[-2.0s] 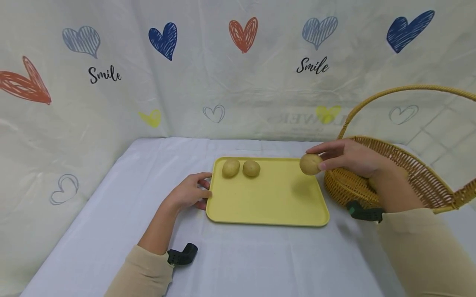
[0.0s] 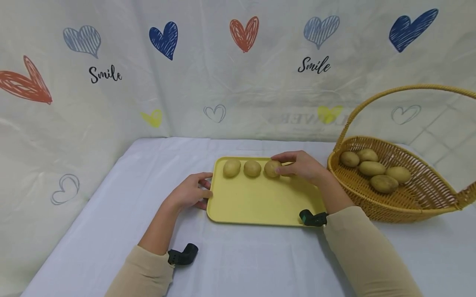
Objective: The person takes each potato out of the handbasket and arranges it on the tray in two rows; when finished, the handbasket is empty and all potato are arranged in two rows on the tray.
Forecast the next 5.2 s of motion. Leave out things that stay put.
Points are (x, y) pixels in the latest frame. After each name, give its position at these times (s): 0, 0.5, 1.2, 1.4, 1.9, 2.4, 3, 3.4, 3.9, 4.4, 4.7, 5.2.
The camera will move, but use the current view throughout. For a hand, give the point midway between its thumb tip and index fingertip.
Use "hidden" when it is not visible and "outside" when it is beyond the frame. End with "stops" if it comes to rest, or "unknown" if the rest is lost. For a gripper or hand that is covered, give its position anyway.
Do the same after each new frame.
right hand: (279, 165) (280, 164) (283, 162) (282, 163) (286, 156) (292, 150) (306, 139) (322, 137) (356, 133) (384, 130) (395, 134) (392, 145)

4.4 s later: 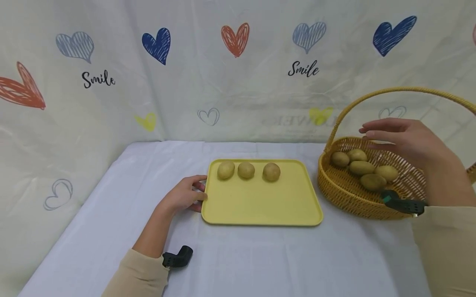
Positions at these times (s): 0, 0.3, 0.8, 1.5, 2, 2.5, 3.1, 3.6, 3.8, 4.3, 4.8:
dark-spotted oval potato: (373, 181) (373, 181) (373, 181) (373, 181) (373, 181) (371, 184) (368, 184) (362, 173) (359, 167) (343, 156) (321, 155)
right hand: (370, 130) (380, 134) (378, 144) (378, 162) (381, 175) (379, 183) (374, 181) (372, 169) (368, 164) (353, 153) (330, 153)

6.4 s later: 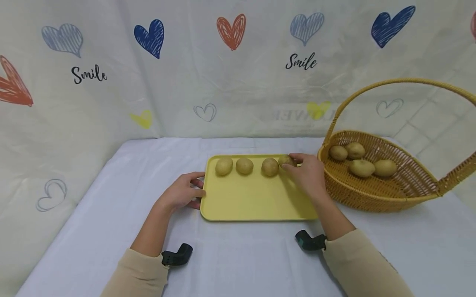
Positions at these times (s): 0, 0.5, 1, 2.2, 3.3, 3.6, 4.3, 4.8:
right hand: (294, 160) (294, 163) (294, 163) (302, 147) (338, 123) (344, 122) (368, 125) (379, 136)

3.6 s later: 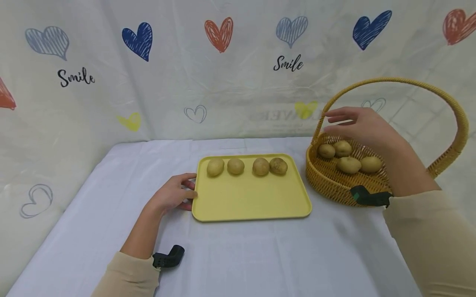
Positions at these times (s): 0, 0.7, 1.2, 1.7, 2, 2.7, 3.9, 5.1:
large pale oval potato: (349, 165) (349, 165) (349, 165) (349, 165) (349, 165) (346, 165) (340, 160) (334, 145)
right hand: (330, 120) (352, 123) (364, 133) (360, 153) (357, 159) (351, 164) (346, 158) (339, 142)

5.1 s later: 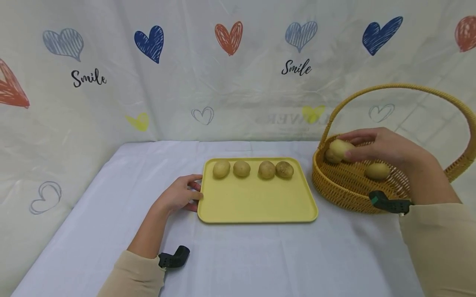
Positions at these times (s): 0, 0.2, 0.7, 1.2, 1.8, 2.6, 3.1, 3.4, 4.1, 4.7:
large pale oval potato: (342, 149) (338, 146) (319, 144) (292, 149) (263, 160) (232, 179) (224, 192) (223, 196) (224, 199) (225, 200)
right hand: (347, 146) (344, 143) (325, 140) (297, 146) (268, 158) (237, 179) (227, 193) (227, 197) (227, 201) (229, 200)

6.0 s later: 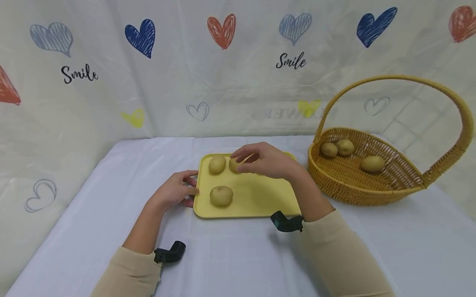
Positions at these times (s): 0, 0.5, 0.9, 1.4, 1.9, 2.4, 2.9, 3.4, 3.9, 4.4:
right hand: (240, 165) (254, 157) (266, 150) (286, 143) (305, 134) (324, 129) (340, 127) (354, 129) (366, 131) (375, 147)

